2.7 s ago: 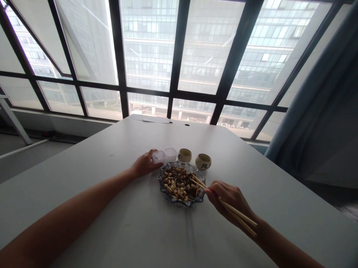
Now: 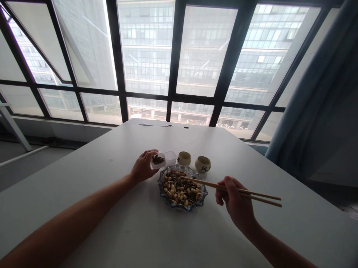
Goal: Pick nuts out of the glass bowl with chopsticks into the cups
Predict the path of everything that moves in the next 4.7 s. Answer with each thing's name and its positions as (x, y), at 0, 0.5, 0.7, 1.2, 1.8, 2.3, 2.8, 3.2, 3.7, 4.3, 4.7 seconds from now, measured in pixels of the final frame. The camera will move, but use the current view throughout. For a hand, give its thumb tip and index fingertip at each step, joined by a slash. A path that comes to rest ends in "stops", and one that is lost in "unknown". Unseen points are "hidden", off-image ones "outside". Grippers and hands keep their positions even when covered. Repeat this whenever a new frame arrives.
pair of wooden chopsticks: (230, 190) (229, 186) (228, 186) (223, 189) (222, 175) (199, 167) (213, 178) (219, 180) (219, 184) (222, 192) (217, 190)
left hand: (160, 166)/(158, 154) (157, 162)/(150, 149) (157, 162)/(152, 149) (174, 159)/(169, 146) (172, 162)/(173, 147) (173, 162)/(172, 148) (169, 159)/(165, 150) (158, 162)/(154, 149) (158, 166)/(154, 152) stops
right hand: (225, 177)/(219, 189) (226, 174)/(221, 185) (226, 174)/(221, 184) (220, 176)/(216, 187) (220, 163)/(213, 172) (190, 163)/(191, 168) (207, 166)/(208, 181) (211, 171)/(208, 181) (209, 174)/(212, 192) (207, 181)/(210, 196) (205, 181)/(208, 194)

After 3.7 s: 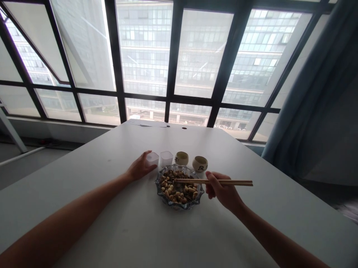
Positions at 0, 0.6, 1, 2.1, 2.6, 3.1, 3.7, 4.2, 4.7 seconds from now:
pair of wooden chopsticks: (214, 182) (216, 189) (212, 187) (216, 177) (214, 199) (215, 202) (223, 177) (222, 176) (182, 167)
right hand: (205, 172)/(207, 190) (202, 179)/(205, 193) (200, 179)/(203, 191) (216, 166)/(211, 176) (203, 190)/(203, 193) (200, 194)/(200, 198) (219, 166)/(214, 175) (220, 164)/(215, 174) (169, 162)/(174, 170)

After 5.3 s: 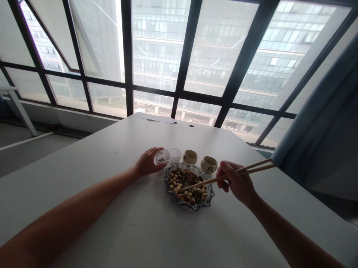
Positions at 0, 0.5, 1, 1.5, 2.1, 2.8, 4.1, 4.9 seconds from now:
pair of wooden chopsticks: (228, 176) (230, 182) (226, 188) (227, 187) (232, 189) (225, 197) (220, 198) (223, 196)
right hand: (221, 162)/(217, 178) (222, 171)/(218, 181) (220, 177)/(217, 189) (217, 178)/(215, 189) (225, 176)/(218, 190) (212, 187)/(214, 201) (205, 190)/(208, 199) (209, 187)/(209, 197)

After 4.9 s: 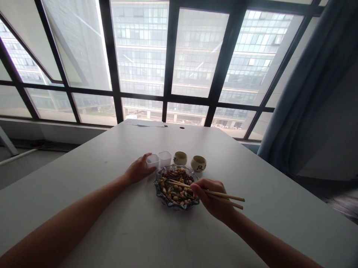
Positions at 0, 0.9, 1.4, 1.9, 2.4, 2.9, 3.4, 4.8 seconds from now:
pair of wooden chopsticks: (205, 192) (202, 189) (203, 186) (224, 183) (225, 185) (225, 187) (225, 188) (226, 205)
small translucent plastic cup: (152, 162) (152, 162) (152, 162) (152, 162) (152, 162) (152, 162) (152, 162) (146, 157)
left hand: (155, 168)/(152, 154) (156, 168)/(152, 154) (156, 168)/(152, 154) (156, 168)/(152, 154) (155, 167)/(152, 155) (155, 168)/(152, 154) (155, 168)/(152, 154) (152, 163)/(144, 151)
right hand: (191, 186)/(194, 195) (190, 184)/(191, 191) (193, 179)/(194, 189) (221, 172)/(217, 180) (222, 176)/(217, 183) (221, 177)/(215, 184) (221, 178)/(214, 184) (210, 196)/(210, 202)

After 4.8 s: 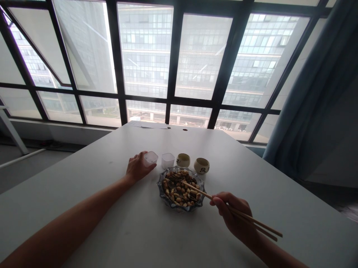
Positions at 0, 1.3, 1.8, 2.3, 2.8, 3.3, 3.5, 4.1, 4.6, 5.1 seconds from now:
pair of wooden chopsticks: (229, 208) (205, 167) (220, 172) (221, 188) (227, 187) (228, 184) (234, 182) (231, 184) (227, 189) (225, 184)
left hand: (155, 164)/(148, 153) (171, 164)/(176, 149) (172, 162)/(172, 151) (163, 161)/(158, 153) (157, 164)/(156, 156) (156, 165)/(154, 154) (156, 165)/(155, 155) (157, 166)/(154, 151) (157, 166)/(152, 154) (158, 166)/(153, 154)
right hand: (213, 198)/(213, 204) (195, 163)/(195, 167) (210, 162)/(205, 172) (204, 183)/(212, 195) (212, 177)/(216, 193) (213, 174)/(213, 188) (216, 172)/(220, 189) (212, 175)/(218, 193) (208, 182)/(216, 198) (223, 172)/(218, 182)

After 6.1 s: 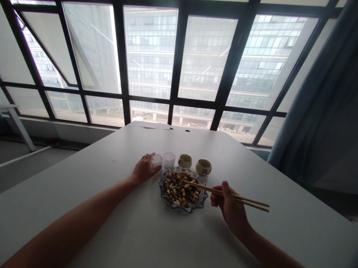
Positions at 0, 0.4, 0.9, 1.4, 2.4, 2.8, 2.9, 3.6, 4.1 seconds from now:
pair of wooden chopsticks: (225, 194) (229, 211) (234, 198) (229, 195) (228, 195) (228, 190) (227, 190) stops
left hand: (159, 166)/(156, 154) (159, 166)/(155, 154) (159, 166)/(154, 151) (157, 165)/(154, 153) (156, 165)/(155, 153) (156, 164)/(153, 153) (156, 163)/(152, 152) (172, 162)/(168, 150) (173, 160)/(169, 149)
right hand: (222, 182)/(213, 192) (218, 202)/(211, 202) (225, 187)/(216, 192) (226, 183)/(215, 190) (220, 182)/(215, 192) (225, 176)/(219, 187) (224, 177)/(218, 187) stops

